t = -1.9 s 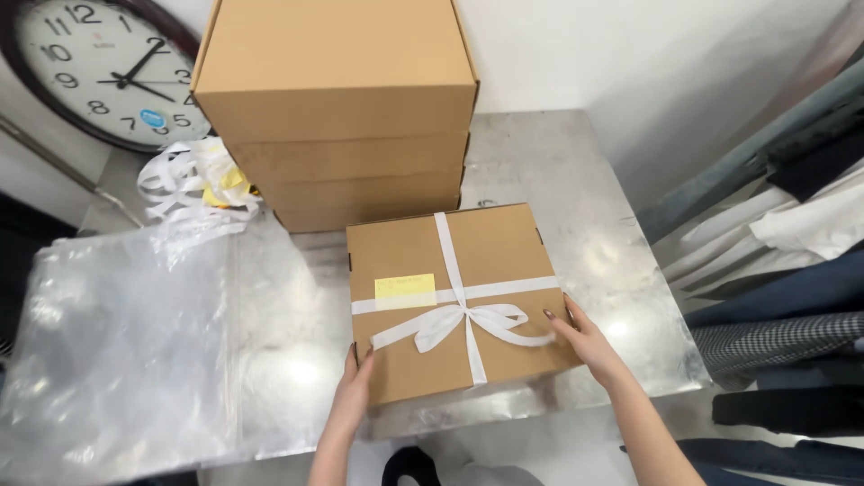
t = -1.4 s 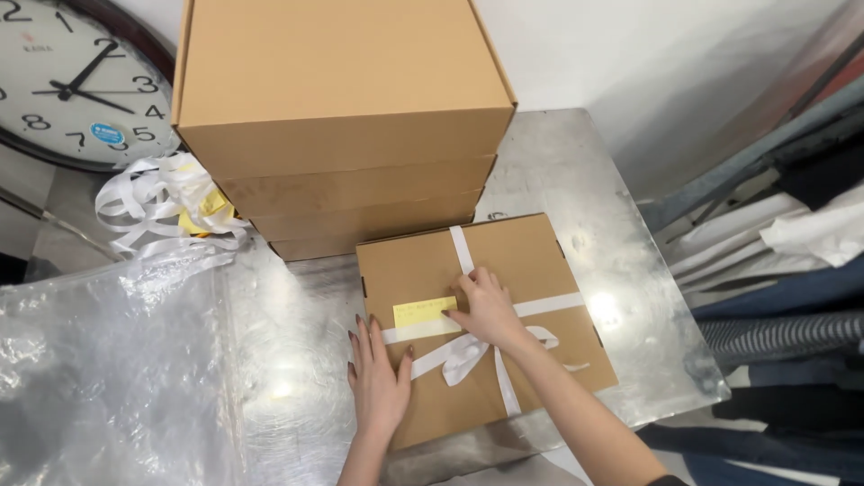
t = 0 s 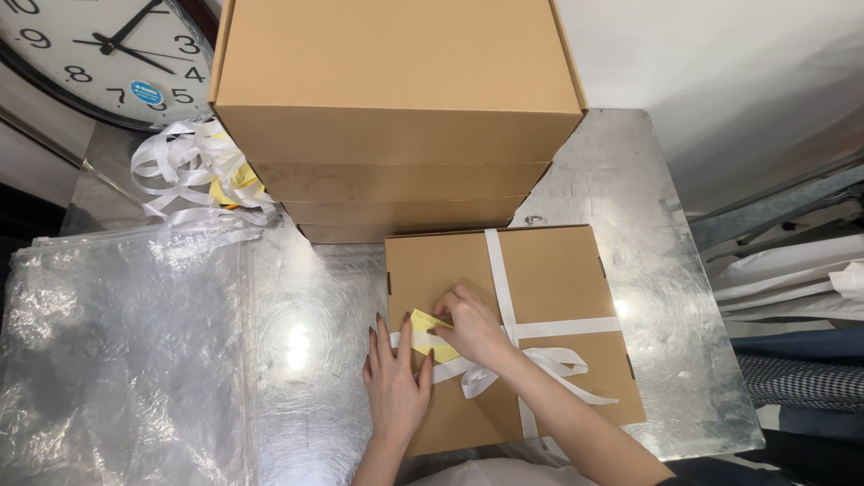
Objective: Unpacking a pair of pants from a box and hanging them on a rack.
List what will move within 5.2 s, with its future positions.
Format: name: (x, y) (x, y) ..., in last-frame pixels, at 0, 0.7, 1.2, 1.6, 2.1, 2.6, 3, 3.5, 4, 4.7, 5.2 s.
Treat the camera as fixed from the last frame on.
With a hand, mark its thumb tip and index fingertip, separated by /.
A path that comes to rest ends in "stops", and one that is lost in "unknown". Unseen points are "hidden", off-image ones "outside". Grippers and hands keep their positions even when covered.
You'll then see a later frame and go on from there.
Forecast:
yellow paper note: (432, 336) (429, 341) (379, 319) (218, 226) (233, 177) stops
long white ribbon: (516, 354) (516, 354) (516, 354) (516, 354) (516, 354) (527, 351) (519, 356) (518, 361) (541, 345) (550, 337) (573, 324)
left hand: (428, 356)/(408, 318) (425, 353)/(404, 324) (351, 314)/(353, 320) (198, 246)/(205, 244) (353, 311)/(351, 314) (445, 378)/(432, 375) (431, 382)/(432, 387) (383, 368)/(386, 363) (242, 373)/(223, 376) (533, 326)/(527, 331) (579, 317)/(584, 320)
right hand: (433, 331)/(440, 317) (428, 331)/(432, 325) (400, 308)/(402, 299) (431, 305)/(425, 299) (547, 326)/(548, 327) (576, 372)/(586, 363) (570, 396)/(593, 389) (578, 387)/(593, 399) (729, 297)/(726, 319) (547, 381)/(556, 379) (666, 431)/(647, 411)

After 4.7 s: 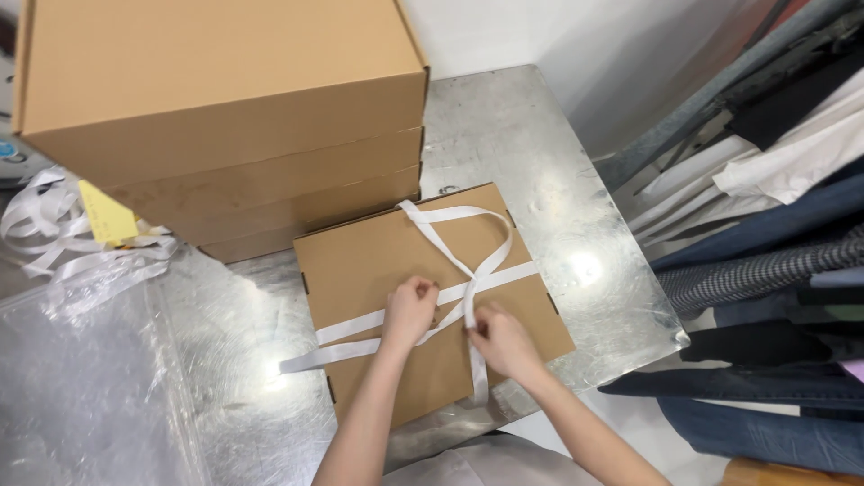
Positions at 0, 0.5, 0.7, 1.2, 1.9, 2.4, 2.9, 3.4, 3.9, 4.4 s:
long white ribbon: (466, 294) (476, 276) (472, 277) (411, 306) (421, 311) (421, 276) (456, 248) (415, 260) (424, 260) (371, 276)
left hand: (442, 288)/(441, 294) (477, 268)/(482, 269) (451, 241)/(454, 248) (159, 254)/(157, 238) (377, 345)/(363, 332) (327, 307)/(321, 340) (393, 272)/(416, 267) (448, 250)/(460, 279) (442, 253)/(471, 284) (493, 272)/(497, 265)
right hand: (468, 336)/(476, 332) (565, 350)/(547, 337) (682, 289)/(702, 325) (580, 280)/(600, 258) (467, 306)/(472, 309) (519, 263)/(522, 282) (551, 127)/(536, 210) (405, 305)/(391, 307) (531, 234)/(526, 243) (374, 287)/(397, 322)

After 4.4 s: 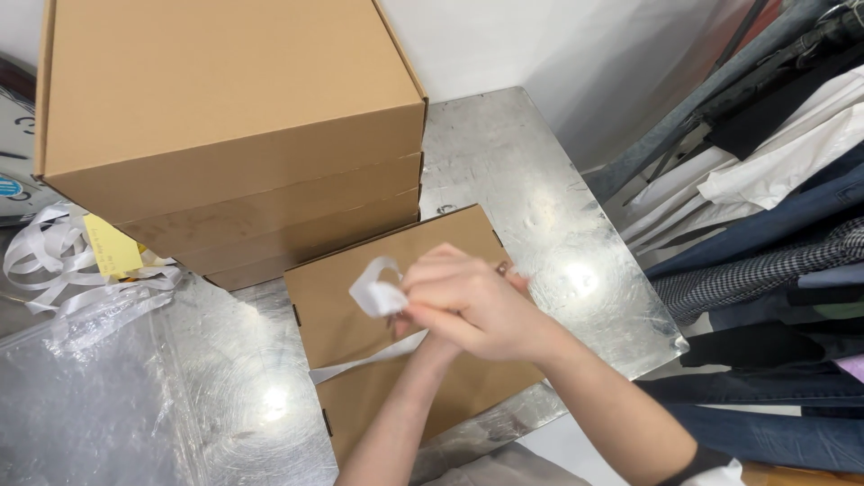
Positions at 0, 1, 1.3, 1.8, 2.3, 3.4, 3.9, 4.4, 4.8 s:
brown cardboard mailer box: (419, 332) (419, 332) (419, 332) (419, 332) (398, 349) (435, 311) (434, 325) (437, 330) (438, 357)
long white ribbon: (382, 297) (394, 344) (430, 321) (358, 338) (137, 446) stops
left hand: (498, 288)/(500, 281) (486, 274)/(487, 285) (431, 253)/(466, 294) (301, 289)/(329, 293) (178, 478)/outside (198, 435)/(232, 360) (307, 438)/(309, 403) (365, 443)/(352, 430) outside/(359, 468)
right hand: (395, 308)/(416, 340) (408, 306)/(383, 323) (475, 303)/(456, 272) (365, 346)/(346, 341) (454, 293)/(469, 254) (611, 243)/(572, 215) (581, 311)/(560, 293) (556, 357)/(547, 342) (570, 379)/(558, 366)

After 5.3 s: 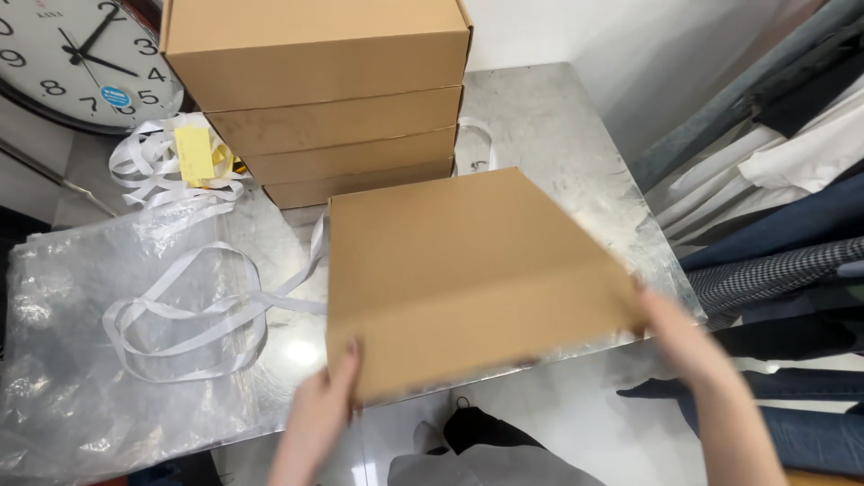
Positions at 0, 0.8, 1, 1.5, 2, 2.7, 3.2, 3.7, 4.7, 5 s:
brown cardboard mailer box: (466, 281) (441, 200) (441, 206) (442, 204) (442, 204) (524, 205) (527, 205) (527, 205) (527, 205) (505, 207)
beige pants in clear plastic bag: hidden (461, 255) (461, 255) (461, 255) (455, 282) (524, 283) (534, 266) (408, 290) (295, 309) (291, 309)
left hand: (355, 340)/(358, 411) (322, 183)/(321, 192) (315, 188)/(315, 204) (348, 234)/(336, 214) (396, 284)/(360, 282) (468, 269)/(465, 276) (471, 256)/(477, 266) (289, 277)/(289, 310) (278, 242)/(245, 221) (410, 159)/(371, 151)
right hand: (642, 299)/(633, 321) (555, 145)/(553, 152) (565, 145)/(562, 155) (548, 205)/(549, 180) (488, 251)/(522, 232) (538, 245)/(562, 240) (561, 226)/(578, 215) (443, 225)/(447, 198) (420, 168)/(413, 144) (629, 97)/(711, 64)

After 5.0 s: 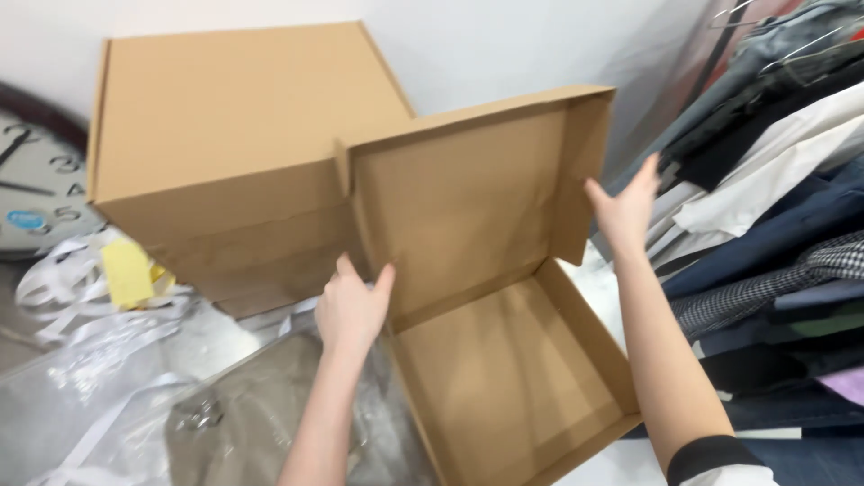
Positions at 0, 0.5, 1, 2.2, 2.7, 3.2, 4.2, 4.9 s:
brown cardboard mailer box: (486, 290) (476, 269) (504, 338) (497, 334) (500, 286) (496, 276) (479, 278) (479, 279)
left hand: (391, 268)/(346, 260) (376, 272)/(367, 278) (410, 368)/(379, 354) outside/(410, 431) (378, 330)/(379, 396) (366, 320)/(365, 368) (363, 324)/(350, 331) (363, 324)/(348, 326)
right hand: (589, 184)/(657, 155) (587, 201)/(578, 209) (606, 262)/(597, 250) (659, 350)/(639, 314) (669, 224)/(684, 258) (656, 220)/(674, 258) (648, 216)/(648, 245) (646, 215)/(637, 229)

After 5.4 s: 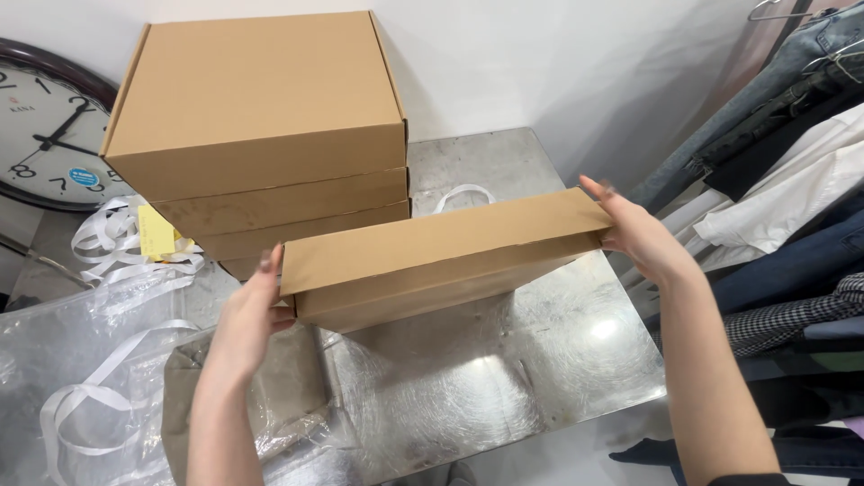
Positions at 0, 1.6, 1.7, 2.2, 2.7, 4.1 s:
brown cardboard mailer box: (443, 259) (436, 323) (438, 327) (535, 309) (516, 142) (198, 95)
beige pants in clear plastic bag: (254, 394) (254, 394) (254, 394) (254, 394) (254, 394) (226, 390)
left hand: (268, 255)/(285, 246) (368, 388)/(328, 372) (364, 394)/(334, 372) (395, 375)/(367, 323) (285, 244)/(241, 178) (77, 369)/(69, 385)
right hand: (602, 184)/(579, 178) (508, 347)/(527, 327) (524, 346)/(528, 343) (704, 340)/(689, 319) (702, 184)/(690, 164) (294, 331)/(319, 309)

